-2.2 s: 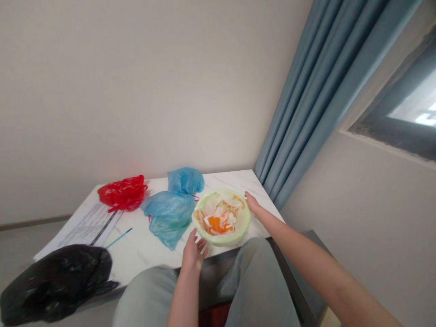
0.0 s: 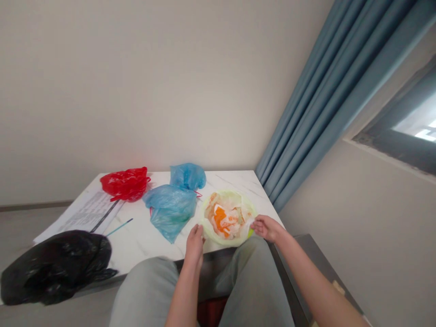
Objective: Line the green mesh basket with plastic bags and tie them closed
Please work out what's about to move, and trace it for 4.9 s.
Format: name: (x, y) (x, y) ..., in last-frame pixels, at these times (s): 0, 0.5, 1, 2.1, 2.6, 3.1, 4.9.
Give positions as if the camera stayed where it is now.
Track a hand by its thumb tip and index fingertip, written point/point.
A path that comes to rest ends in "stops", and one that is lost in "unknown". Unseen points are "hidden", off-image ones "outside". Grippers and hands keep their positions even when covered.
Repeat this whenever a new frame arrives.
left hand: (203, 226)/(203, 225) (205, 226)/(208, 235) (210, 230)/(207, 234) (204, 230)/(201, 224) (205, 230)/(201, 224) (213, 234)/(206, 223) (209, 234)/(208, 240)
right hand: (255, 220)/(255, 220) (253, 235)/(249, 239) (258, 217)/(254, 222) (256, 219)/(254, 219) (241, 214)/(238, 216) (256, 207)/(260, 200) (241, 194)/(240, 196)

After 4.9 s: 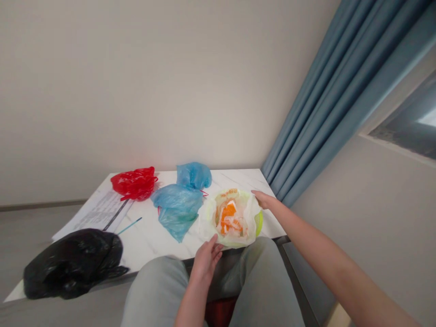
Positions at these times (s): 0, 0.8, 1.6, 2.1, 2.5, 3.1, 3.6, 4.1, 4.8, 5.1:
white plastic bag with orange scraps: (230, 219) (234, 221) (236, 221) (234, 219) (234, 218) (236, 211) (241, 215) (242, 218) stops
left hand: (217, 234)/(216, 240) (221, 238)/(219, 242) (228, 238)/(227, 249) (228, 240)/(226, 245) (219, 233)/(215, 233) (193, 207)/(195, 204) (188, 211)/(193, 211) (213, 218)/(220, 220) (242, 220)/(233, 210) (239, 221)/(235, 225)
right hand: (248, 193)/(247, 195) (246, 199)/(245, 199) (239, 176)/(240, 174) (234, 186)/(233, 188) (240, 192)/(244, 186) (284, 196)/(280, 197) (280, 190)/(283, 191) (265, 194)/(266, 191) (240, 228)/(231, 221) (241, 223)/(234, 224)

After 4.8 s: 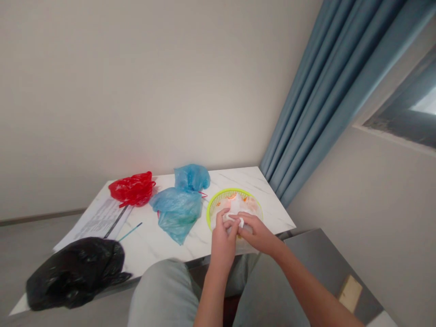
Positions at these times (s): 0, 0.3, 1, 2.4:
left hand: (238, 220)/(230, 211) (236, 221)/(232, 225) (235, 222)/(236, 218) (206, 208)/(208, 204)
right hand: (237, 228)/(228, 221) (237, 223)/(230, 224) (239, 224)/(237, 208) (274, 215)/(272, 219)

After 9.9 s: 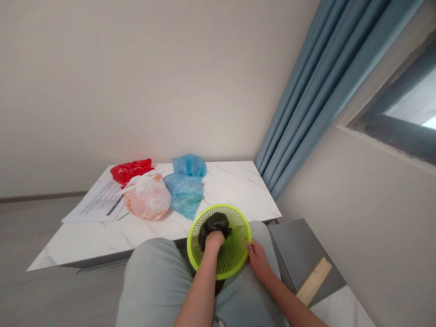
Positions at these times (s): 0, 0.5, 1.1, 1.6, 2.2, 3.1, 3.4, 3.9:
green mesh basket: (219, 242) (231, 208) (227, 194) stops
black plastic bag: (219, 217) (216, 203) (219, 212) (220, 215) (242, 237) (235, 212) (226, 227) (220, 239)
right hand: (247, 242)/(245, 249) (248, 211)/(246, 219) (227, 227)/(227, 209) (259, 215)/(259, 221) (262, 213)/(264, 214) (279, 206)/(284, 192) (239, 229)/(241, 206) (291, 277)/(279, 276)

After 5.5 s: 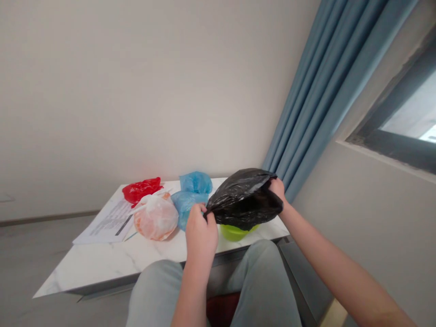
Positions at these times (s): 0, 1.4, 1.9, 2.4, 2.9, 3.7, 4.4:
black plastic bag: (243, 199) (238, 210) (239, 213) (237, 213) (237, 210) (236, 209) (237, 216)
left hand: (208, 212)/(209, 211) (216, 196)/(219, 192) (220, 193)/(222, 200) (214, 197)/(215, 199) (212, 220)/(220, 207) (222, 221)/(225, 220) (219, 234)/(221, 234)
right hand: (267, 174)/(264, 176) (257, 195)/(253, 194) unknown

